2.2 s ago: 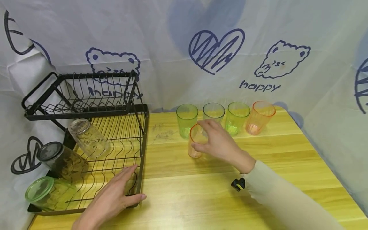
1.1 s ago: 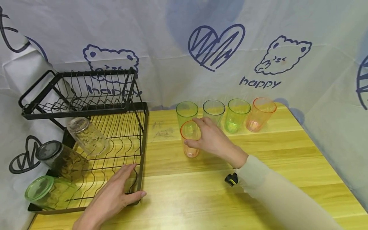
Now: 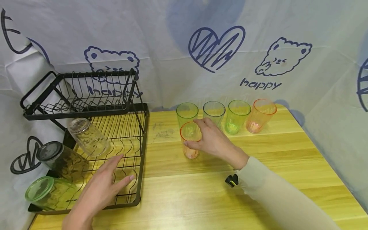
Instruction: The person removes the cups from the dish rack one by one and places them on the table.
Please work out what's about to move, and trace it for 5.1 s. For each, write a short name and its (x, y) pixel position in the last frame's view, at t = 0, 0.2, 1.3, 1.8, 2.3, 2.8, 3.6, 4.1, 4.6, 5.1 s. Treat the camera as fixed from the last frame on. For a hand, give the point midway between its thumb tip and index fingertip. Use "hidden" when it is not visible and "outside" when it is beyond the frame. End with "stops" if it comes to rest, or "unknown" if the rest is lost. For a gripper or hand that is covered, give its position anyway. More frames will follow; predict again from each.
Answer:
short green cup: (52, 194) (52, 194) (52, 194) (52, 194) (59, 194) (59, 192) (58, 192) (58, 192) (56, 192) (63, 185)
left hand: (131, 160) (119, 156) (50, 172) (61, 174) (59, 177) (62, 182) (61, 184) (60, 185) (58, 185) (68, 173)

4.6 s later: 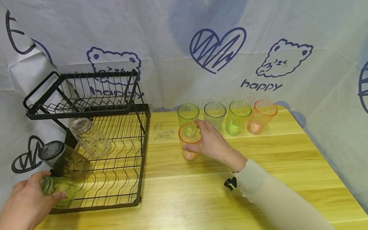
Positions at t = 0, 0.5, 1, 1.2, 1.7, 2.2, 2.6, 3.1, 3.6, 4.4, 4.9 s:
short green cup: (58, 191) (66, 183) (101, 168) (116, 162) (144, 160) (172, 161) (187, 162) (194, 160) (197, 160) (205, 160) (210, 158)
left hand: (60, 185) (69, 172) (102, 158) (115, 156) (140, 156) (165, 158) (179, 158) (185, 156) (187, 156) (195, 159) (190, 158)
right hand: (188, 132) (192, 126) (194, 124) (193, 124) (191, 125) (191, 130) (194, 138) (195, 148) (197, 150) (203, 152) (206, 151)

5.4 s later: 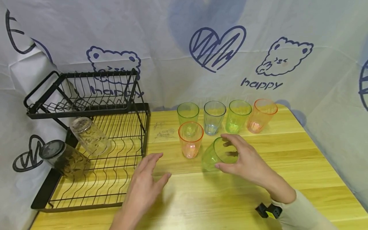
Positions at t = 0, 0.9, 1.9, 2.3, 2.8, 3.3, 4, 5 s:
short green cup: (219, 154) (220, 145) (217, 143) stops
left hand: (166, 161) (139, 171) (134, 171) (129, 169) (123, 167) (116, 164) (113, 162) (101, 160)
right hand: (214, 148) (215, 139) (213, 138) (213, 137) (214, 137) (214, 137) (209, 135) (205, 137)

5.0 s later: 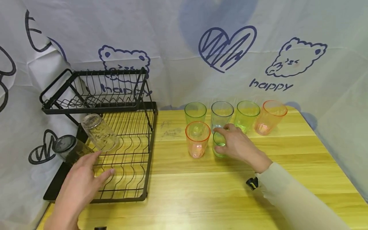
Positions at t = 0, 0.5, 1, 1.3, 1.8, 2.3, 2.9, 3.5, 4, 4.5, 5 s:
tall dark gray cup: (74, 151) (74, 151) (79, 154) (79, 154) (80, 154) (80, 155) (80, 155) (96, 152) (133, 156) (161, 155) (183, 154)
left hand: (110, 156) (88, 141) (82, 137) (84, 138) (84, 142) (80, 144) (79, 146) (93, 145) (123, 151) (150, 155) (169, 155)
right hand: (212, 137) (212, 137) (212, 137) (212, 137) (212, 137) (212, 137) (213, 136) (222, 129) (220, 128) (213, 128) (204, 139)

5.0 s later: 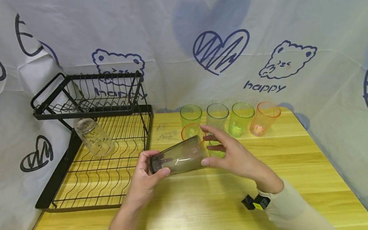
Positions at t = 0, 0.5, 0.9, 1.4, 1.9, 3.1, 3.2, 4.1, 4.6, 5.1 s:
tall dark gray cup: (179, 157) (186, 157) (193, 159) (201, 160) (206, 162) (237, 159) (239, 157) (249, 144) (247, 140) (246, 140)
left hand: (165, 158) (173, 159) (181, 161) (189, 166) (194, 167) (154, 162) (149, 162) (144, 169) stops
right hand: (199, 141) (199, 144) (203, 145) (204, 149) (204, 153) (228, 150) (230, 149) (240, 135) (240, 130) (239, 130)

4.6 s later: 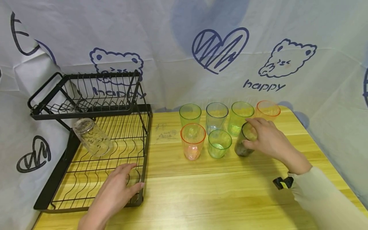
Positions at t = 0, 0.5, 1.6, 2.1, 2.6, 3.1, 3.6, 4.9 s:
left hand: (141, 169) (141, 169) (87, 128) (91, 124) (94, 124) (93, 124) (93, 125) (97, 123)

